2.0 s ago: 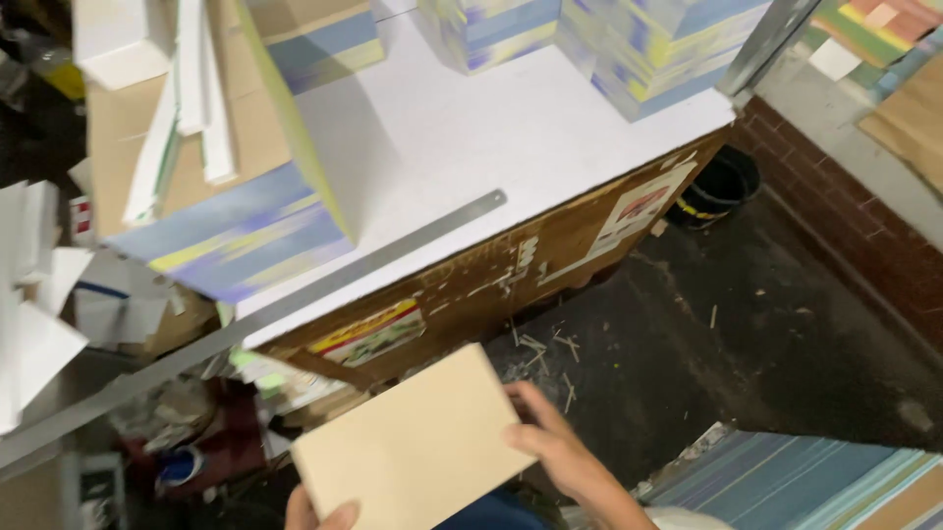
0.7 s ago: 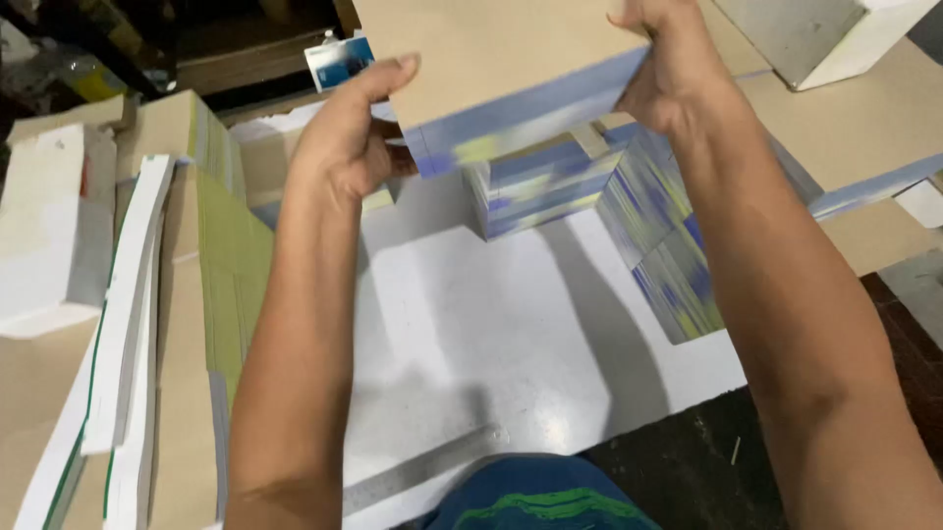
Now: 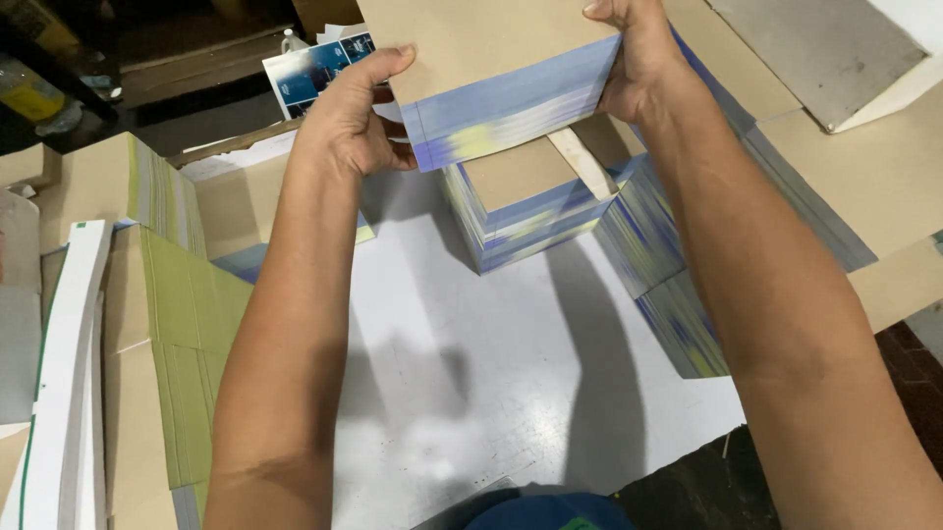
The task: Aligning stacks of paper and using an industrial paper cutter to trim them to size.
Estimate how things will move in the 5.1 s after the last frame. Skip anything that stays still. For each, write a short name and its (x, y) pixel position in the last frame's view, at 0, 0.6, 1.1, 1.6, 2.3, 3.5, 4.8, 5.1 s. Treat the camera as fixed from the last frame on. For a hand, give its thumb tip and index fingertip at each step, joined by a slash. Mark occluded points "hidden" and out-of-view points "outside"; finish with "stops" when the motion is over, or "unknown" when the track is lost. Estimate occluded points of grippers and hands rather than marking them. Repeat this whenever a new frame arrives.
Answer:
thick paper stack with tan cover: (498, 66) (497, 67) (505, 72) (523, 53) (528, 17) (502, 20) (544, 9) (544, 2)
flat pale stick: (584, 162) (584, 162) (563, 135) (562, 126) (552, 115) (521, 130) (534, 91) (528, 87)
left hand: (408, 47)/(419, 62) (391, 34)/(403, 41) (416, 28)/(422, 40) (433, 12)/(436, 27) outside/(454, 18) outside/(439, 15) (421, 10)/outside (422, 7)/outside
right hand: (594, 4)/(564, 17) (592, 114)/(598, 108) (534, 198)/(564, 168) (524, 198)/(564, 167) (521, 195)/(566, 159) (554, 120)/(580, 113) (537, 123)/(579, 84) (536, 119)/(578, 80)

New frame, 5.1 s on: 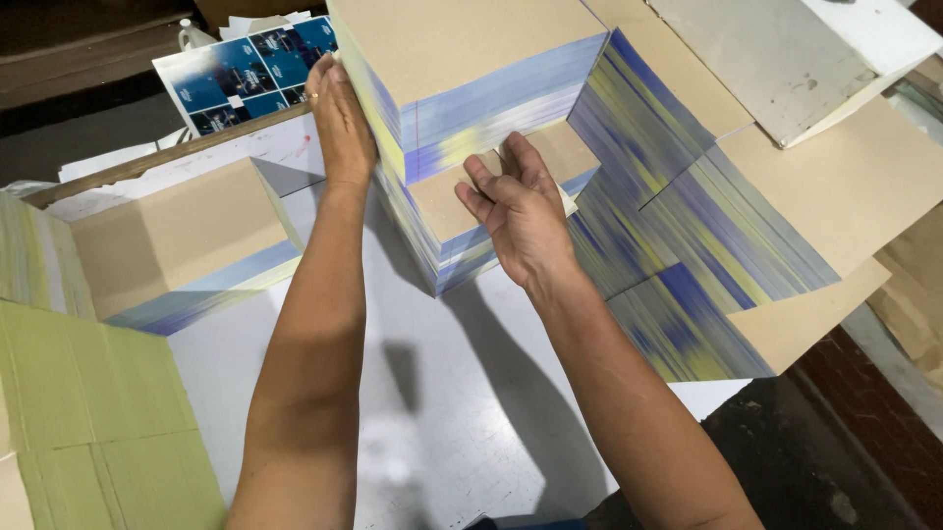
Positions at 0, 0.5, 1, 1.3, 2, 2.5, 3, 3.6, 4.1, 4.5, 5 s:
thick paper stack with tan cover: (471, 71) (451, 68) (436, 75) (431, 55) (420, 80) (401, 54) outside stops
flat pale stick: (501, 159) (493, 178) (493, 178) (493, 178) (493, 178) (425, 164) (435, 199) stops
left hand: (336, 74)/(345, 60) (261, 54)/(305, 31) (312, 33)/(326, 38) (325, 36)/(335, 34) (283, 109)/(315, 114) (243, 135)/(249, 111) (302, 141)/(287, 118) (237, 327)/(136, 282) outside unknown
right hand: (486, 182)/(511, 139) (517, 178)/(532, 140) (471, 54)/(456, 78) (464, 52)/(458, 65) (507, 108)/(497, 118) (418, 198)/(432, 158) (451, 210)/(452, 191) (480, 294)/(491, 259) (386, 415)/(380, 374) (392, 445)/(383, 405) (456, 433)/(450, 400)

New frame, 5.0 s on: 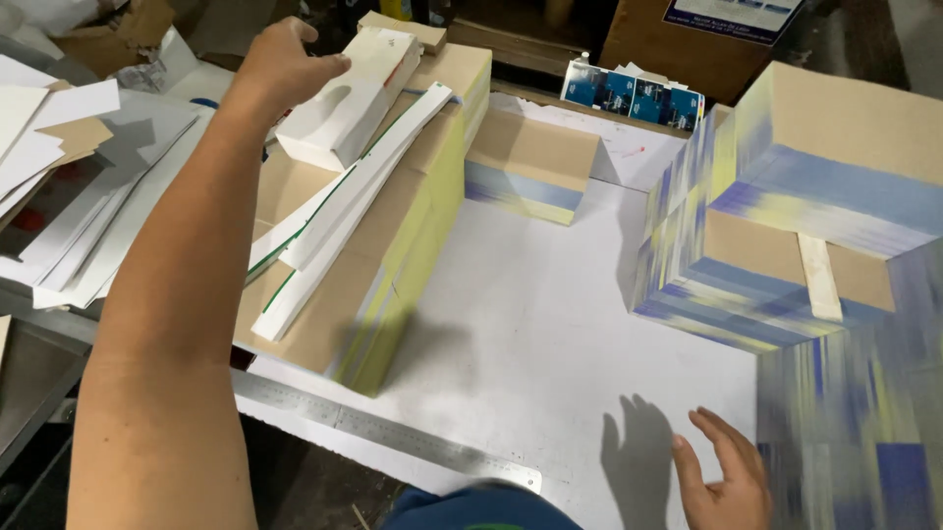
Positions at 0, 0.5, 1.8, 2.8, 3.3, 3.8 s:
bundle of white paper strips: (364, 177) (364, 177) hidden outside outside hidden
left hand: (347, 66)/(308, 35) (404, 72)/(375, 42) unknown
right hand: (677, 441)/(693, 418) (688, 501)/(706, 487) outside outside outside outside

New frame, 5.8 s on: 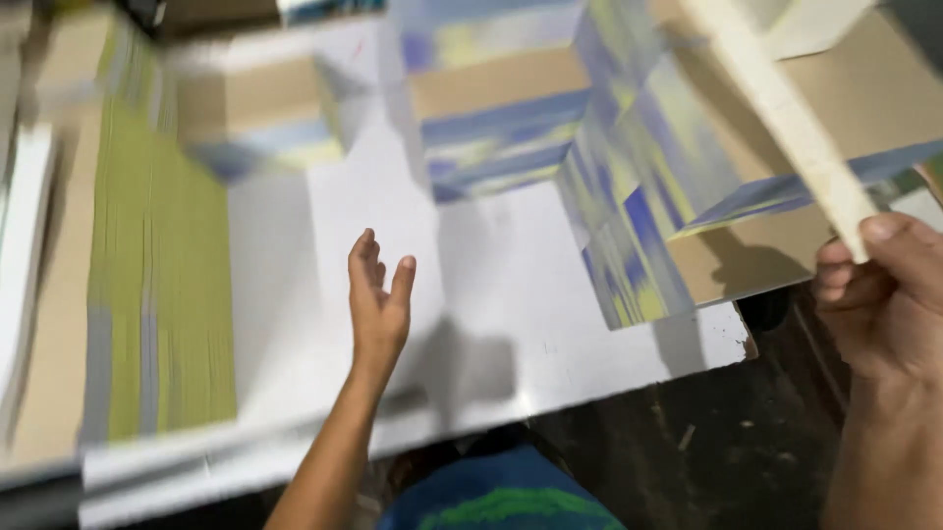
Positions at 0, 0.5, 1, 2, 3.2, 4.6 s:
short paper stack with tan cover: (258, 115) (258, 115) (258, 115) (258, 115) (258, 115) outside
left hand: (403, 261)/(363, 233) outside/(389, 496) outside (387, 470)/(369, 444) (406, 150)/(417, 143) (400, 154)/(399, 148)

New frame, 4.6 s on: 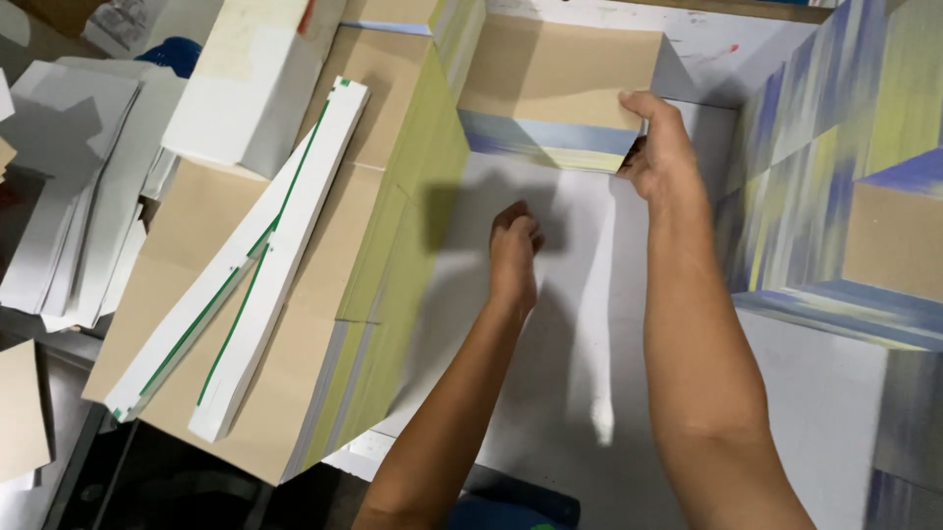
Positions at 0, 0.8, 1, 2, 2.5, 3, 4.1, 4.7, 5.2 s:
short paper stack with tan cover: (563, 88) (547, 204) (547, 258) (610, 432) (616, 467) outside outside outside outside
left hand: (531, 222)/(531, 205) (407, 230)/(412, 215) (415, 254)/(459, 248) (475, 447)/(515, 419) outside/(571, 441) outside outside outside outside
right hand: (633, 88)/(619, 98) (604, 260)/(626, 256) (628, 327)/(642, 312) (700, 488)/(686, 427) unknown

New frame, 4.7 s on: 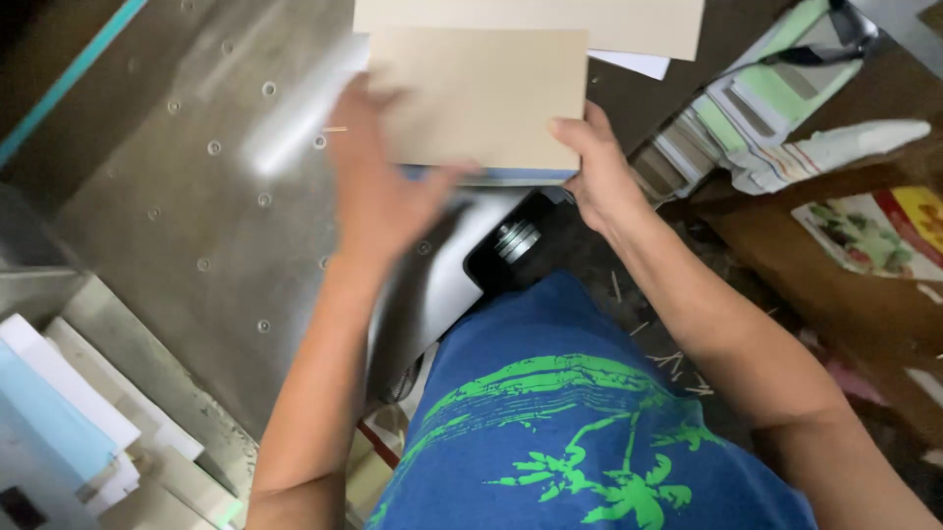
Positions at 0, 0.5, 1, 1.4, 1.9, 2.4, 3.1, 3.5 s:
short paper stack with tan cover: (479, 100) (493, 87) (496, 90) (493, 95) (482, 93) (438, 127) (422, 125) (426, 128)
left hand: (458, 152)/(386, 87) (507, 174)/(513, 77) (502, 171)/(506, 80) (503, 172)/(493, 89) (498, 170)/(491, 91) (478, 177)/(439, 88) (323, 157)/(330, 143) (327, 330)/(326, 308)
right hand: (565, 117)/(565, 91) (615, 111)/(566, 125) (588, 135)/(566, 134) (583, 139)/(566, 136) (574, 137)/(556, 133) (524, 78)/(498, 93) (488, 158)/(495, 139) (472, 274)/(479, 225)

